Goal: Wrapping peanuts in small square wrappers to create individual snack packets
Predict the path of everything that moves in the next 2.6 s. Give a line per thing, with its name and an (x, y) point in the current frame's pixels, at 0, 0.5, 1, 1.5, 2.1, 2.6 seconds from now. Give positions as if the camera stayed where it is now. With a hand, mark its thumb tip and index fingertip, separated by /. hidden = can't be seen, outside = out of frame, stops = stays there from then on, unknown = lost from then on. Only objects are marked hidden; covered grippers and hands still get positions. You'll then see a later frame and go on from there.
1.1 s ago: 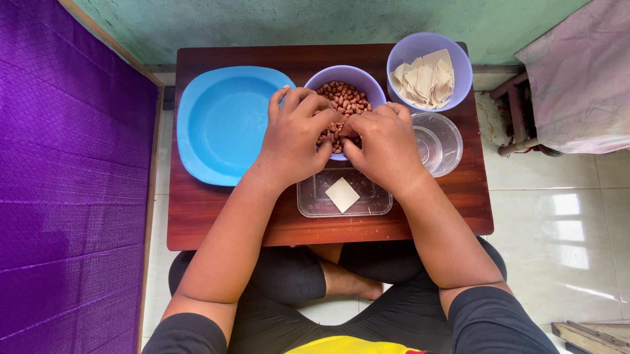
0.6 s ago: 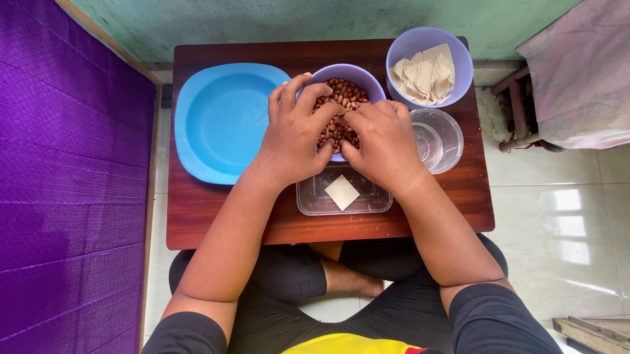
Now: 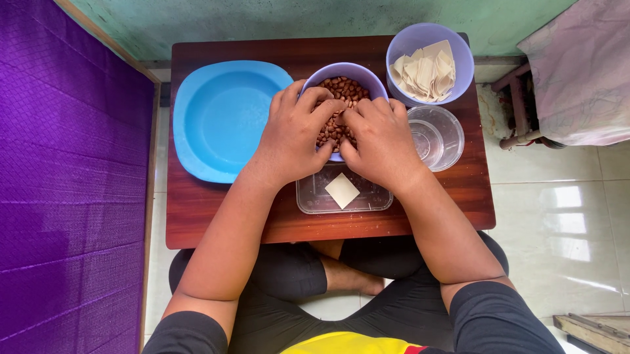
single reddish-brown peanut: hidden hidden hidden (339, 121) (345, 121) (352, 153)
left hand: (328, 144)/(341, 108) (324, 146)/(340, 107) (322, 146)/(336, 110) (325, 133)/(328, 104) (344, 126)/(348, 116) (338, 132)/(334, 122)
right hand: (345, 141)/(352, 130) (339, 144)/(347, 133) (339, 141)/(342, 132) (338, 124)/(343, 117) (347, 123)/(350, 117) (352, 152)/(359, 150)

